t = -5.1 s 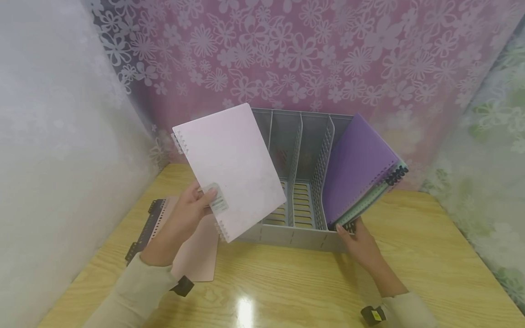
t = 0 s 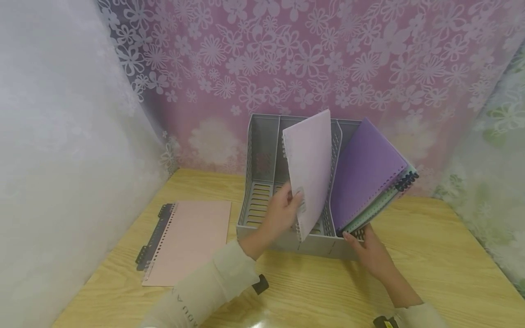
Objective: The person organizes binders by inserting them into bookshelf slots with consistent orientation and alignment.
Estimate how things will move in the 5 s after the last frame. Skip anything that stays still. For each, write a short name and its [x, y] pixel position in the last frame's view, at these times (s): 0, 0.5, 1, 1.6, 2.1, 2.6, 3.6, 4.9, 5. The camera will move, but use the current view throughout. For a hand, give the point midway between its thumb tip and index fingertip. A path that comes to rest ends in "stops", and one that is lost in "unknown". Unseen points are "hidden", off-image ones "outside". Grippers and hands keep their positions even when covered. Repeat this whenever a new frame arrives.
pale lilac spiral notebook: [310, 170] [319, 166] [324, 157] [333, 157] [331, 167] [329, 171] [328, 173] [325, 178] [325, 178]
left hand: [309, 185] [319, 183] [322, 179] [331, 181] [332, 187] [331, 191] [333, 192] [292, 205] [286, 209]

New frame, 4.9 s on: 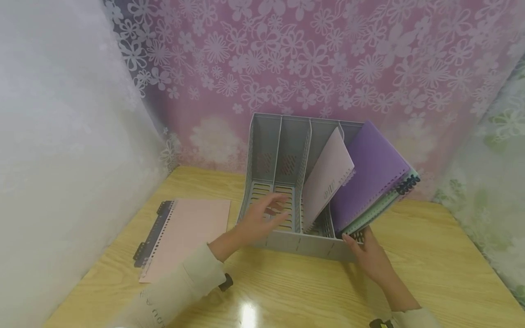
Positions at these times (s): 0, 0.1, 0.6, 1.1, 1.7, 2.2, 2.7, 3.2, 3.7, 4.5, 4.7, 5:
left hand: [293, 205] [286, 209] [262, 215] [242, 210] [210, 203] [190, 203] [177, 210] [179, 222] [178, 227] [179, 221] [184, 218] [185, 214]

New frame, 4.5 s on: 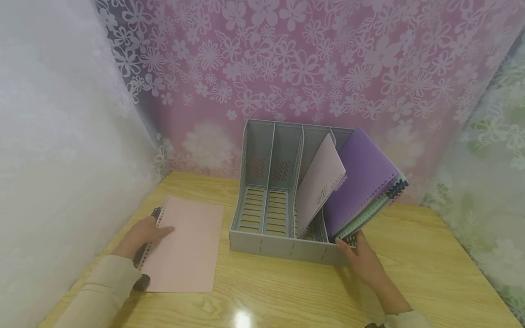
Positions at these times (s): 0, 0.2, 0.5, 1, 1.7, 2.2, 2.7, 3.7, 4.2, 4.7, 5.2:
peach pink spiral notebook: [182, 243] [182, 242] [182, 241] [184, 239] [188, 231] [187, 223] [186, 218] [182, 201] [174, 192] [172, 183] [173, 179]
left hand: [172, 227] [177, 224] [178, 220] [177, 221] [179, 213] [180, 214] [177, 209] [171, 197] [166, 190] [165, 183] [164, 182]

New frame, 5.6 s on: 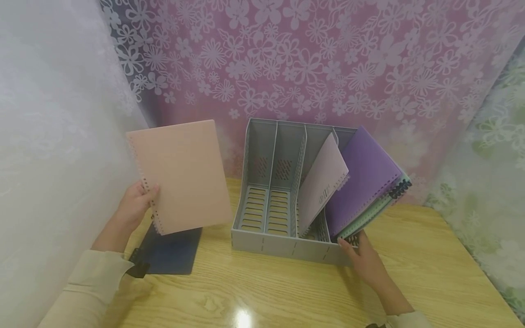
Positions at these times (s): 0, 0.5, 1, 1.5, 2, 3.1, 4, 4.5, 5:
peach pink spiral notebook: [180, 177] [183, 173] [183, 171] [191, 169] [206, 166] [233, 163] [253, 161] [269, 164] [279, 167]
left hand: [169, 181] [170, 176] [170, 174] [178, 173] [193, 168] [215, 165] [234, 167] [249, 168] [259, 172]

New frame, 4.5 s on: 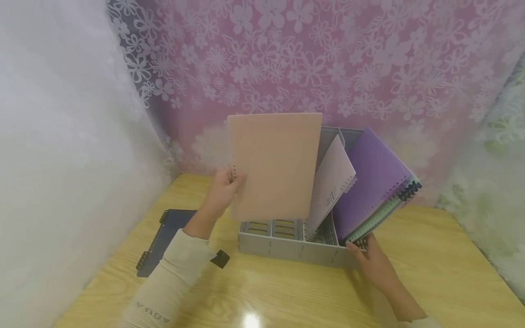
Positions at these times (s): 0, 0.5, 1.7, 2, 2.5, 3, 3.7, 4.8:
peach pink spiral notebook: [274, 167] [285, 169] [301, 167] [300, 164] [306, 160] [312, 156] [321, 152] [326, 156]
left hand: [254, 171] [265, 175] [283, 172] [286, 170] [294, 168] [301, 166] [312, 168] [323, 173]

